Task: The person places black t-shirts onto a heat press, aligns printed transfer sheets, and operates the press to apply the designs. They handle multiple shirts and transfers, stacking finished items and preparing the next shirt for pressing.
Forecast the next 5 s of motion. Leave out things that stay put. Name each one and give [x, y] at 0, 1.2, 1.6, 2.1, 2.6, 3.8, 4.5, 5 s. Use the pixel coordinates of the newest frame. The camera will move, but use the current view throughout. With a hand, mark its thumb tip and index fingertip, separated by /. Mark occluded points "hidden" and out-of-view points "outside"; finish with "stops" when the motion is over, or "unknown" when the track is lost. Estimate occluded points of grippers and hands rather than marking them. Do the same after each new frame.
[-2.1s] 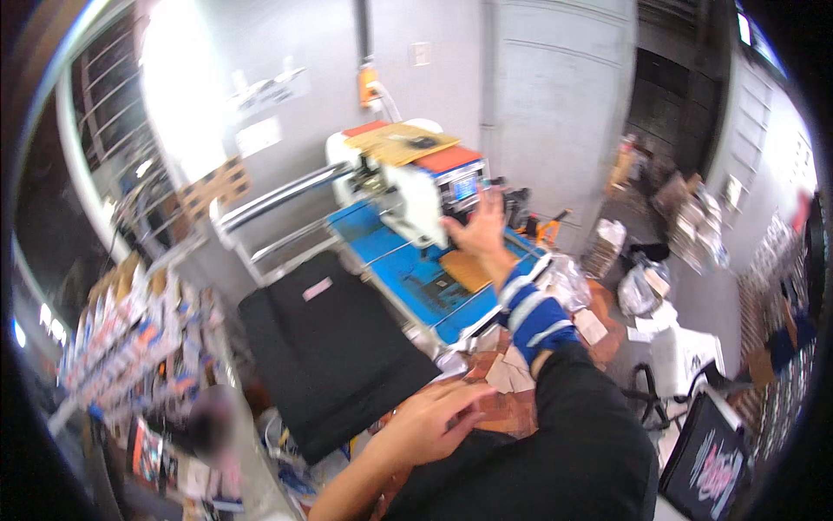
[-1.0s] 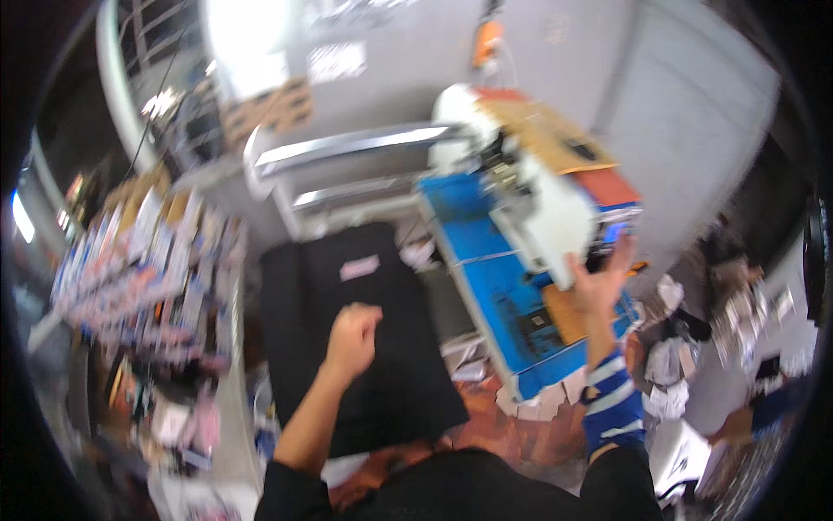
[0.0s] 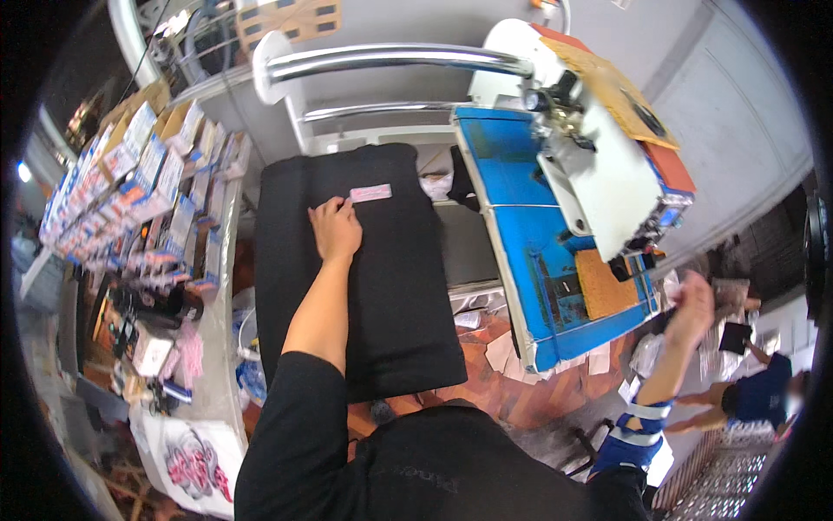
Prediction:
left hand: [351, 210]/[349, 203] [347, 201]/[339, 204] [344, 202]/[339, 204] [340, 201]/[335, 207] [336, 200]/[334, 193] [348, 212]/[347, 209] stops
right hand: [694, 287]/[692, 278] [734, 438]/[742, 423] outside/[680, 495] outside/[685, 497] [730, 422]/[694, 411] [721, 392]/[719, 383] [693, 227]/[691, 220] [680, 228]/[687, 225]

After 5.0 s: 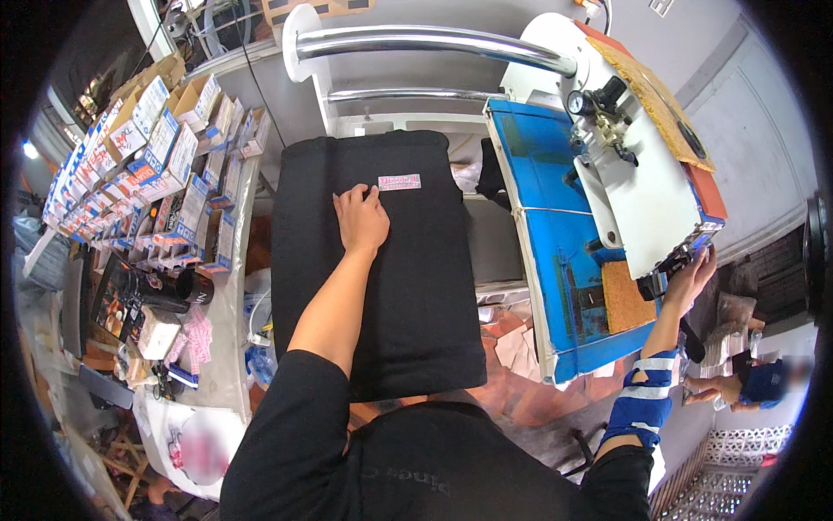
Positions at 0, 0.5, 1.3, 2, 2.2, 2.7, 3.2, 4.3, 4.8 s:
heat press head with blue plate: [612, 202] [606, 202] [569, 215] [460, 236] [404, 228] stops
black Medical Technology t-shirt: hidden hidden hidden [657, 309] [635, 274] [668, 257] [685, 343] [622, 395] [611, 427]
left hand: [377, 200]/[374, 188] [383, 201]/[381, 188] [287, 286]/[281, 270] [255, 395]/[253, 384] [255, 420]/[249, 406] [651, 335]/[640, 327] [664, 393]/[667, 386] [594, 325]/[594, 318] [593, 422]/[597, 399]
right hand: [704, 248]/[710, 245] [697, 250]/[711, 244] [650, 267]/[685, 249] [534, 316]/[592, 269] [581, 310]/[586, 309] [652, 266]/[648, 263] [706, 367]/[679, 367] [620, 420]/[619, 412] [612, 424]/[608, 412]

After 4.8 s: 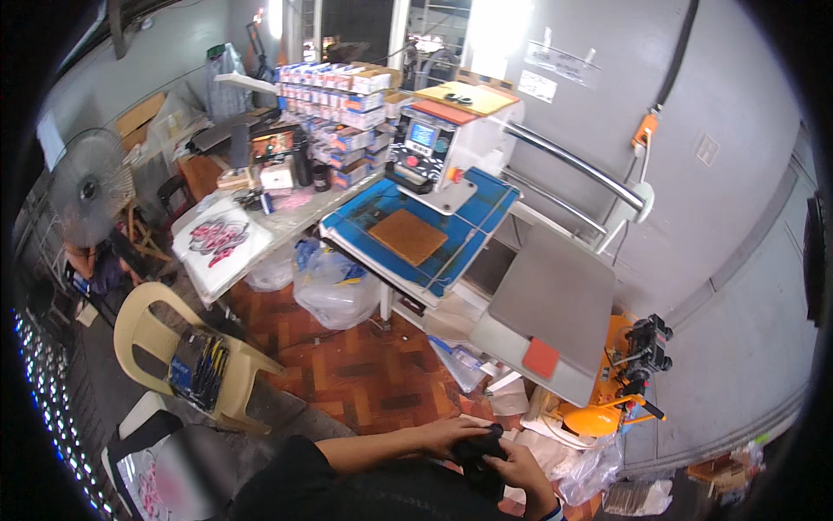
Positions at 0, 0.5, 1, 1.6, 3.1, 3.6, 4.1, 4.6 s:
black Medical Technology t-shirt: [479, 456] [402, 432] [440, 432] [475, 442] [323, 422] [320, 423] [474, 398] [590, 282]
left hand: [468, 456]/[487, 433] [370, 429]/[372, 412] [370, 392]/[379, 385] [424, 376]/[431, 371] [212, 408]/[211, 402] [262, 407]/[265, 400] [384, 370]/[393, 364] [504, 204]/[492, 202]
right hand: [483, 462]/[489, 453] [469, 425]/[464, 417] [479, 432]/[485, 430] [525, 486]/[531, 481] [442, 406]/[443, 402] [479, 405]/[480, 397] [559, 416]/[561, 413] [665, 311]/[667, 316]

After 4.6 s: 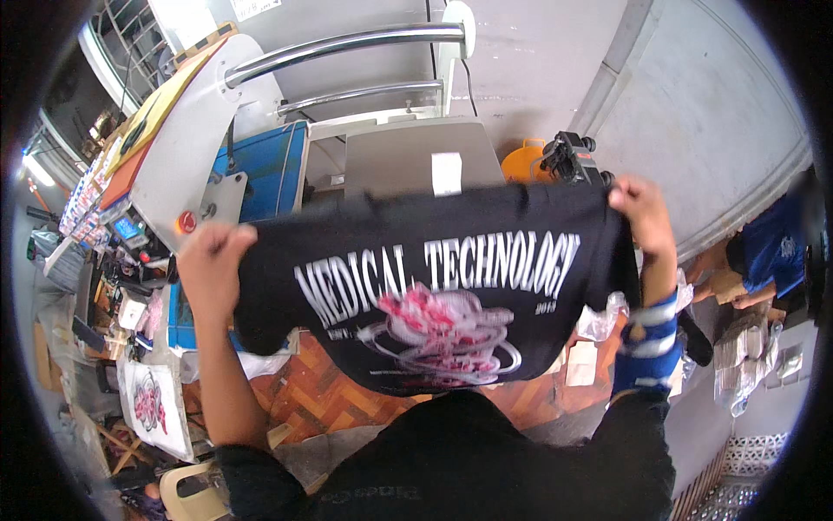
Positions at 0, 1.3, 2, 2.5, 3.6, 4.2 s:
black Medical Technology t-shirt: [436, 293] [426, 255] [427, 259] [427, 261] [428, 278] [440, 285]
left hand: [245, 232]/[233, 242] [332, 161]/[324, 166] [401, 165]/[402, 157] [332, 170]/[331, 159] [338, 341]/[331, 334] [399, 380]/[399, 363]
right hand: [606, 195]/[611, 200] [489, 147]/[494, 152] [419, 172]/[425, 155] [478, 160]/[489, 147] [537, 331]/[545, 323] [443, 370]/[464, 329]

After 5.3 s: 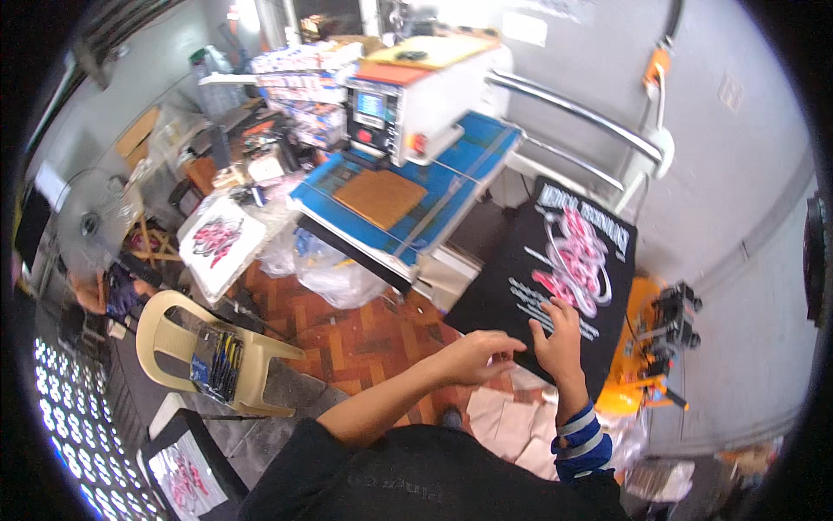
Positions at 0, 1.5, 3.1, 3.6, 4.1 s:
heat press head with blue plate: [414, 146] [395, 150] [348, 303] stops
left hand: [508, 371]/[524, 347] [290, 461]/[281, 446] [249, 425]/[248, 416] [293, 447]/[291, 444] [177, 427]/[169, 421]
right hand: [534, 325]/[544, 306] [380, 165]/[383, 147] unknown

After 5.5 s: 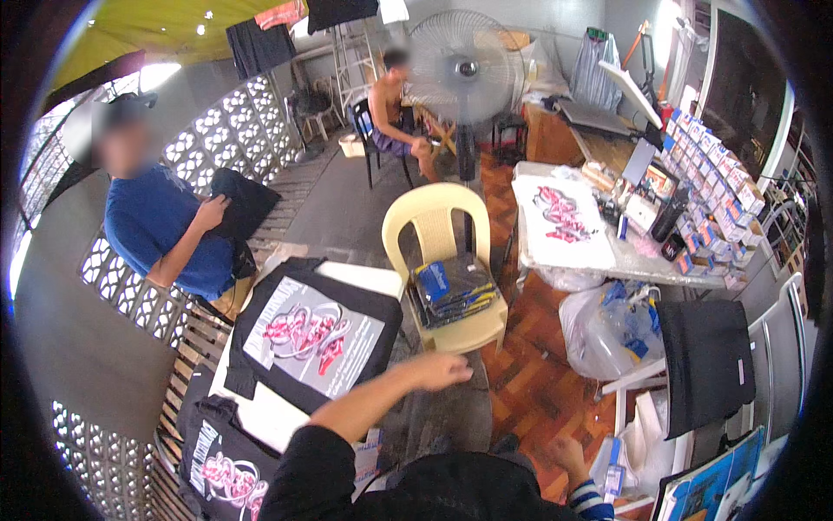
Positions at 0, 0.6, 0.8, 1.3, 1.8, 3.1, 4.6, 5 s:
left hand: [468, 378]/[459, 372] [428, 437]/[422, 436] [453, 432]/[450, 434] [425, 445]/[415, 452] [469, 378]/[481, 374] [568, 407]/[562, 418] [509, 386]/[515, 373] [461, 362]/[456, 366]
right hand: [552, 445]/[553, 443] [559, 479]/[557, 479] [567, 452]/[565, 454] [565, 469]/[564, 473] [569, 432]/[568, 433] [755, 264]/[744, 223] [572, 403]/[572, 403] [666, 364]/[673, 370]

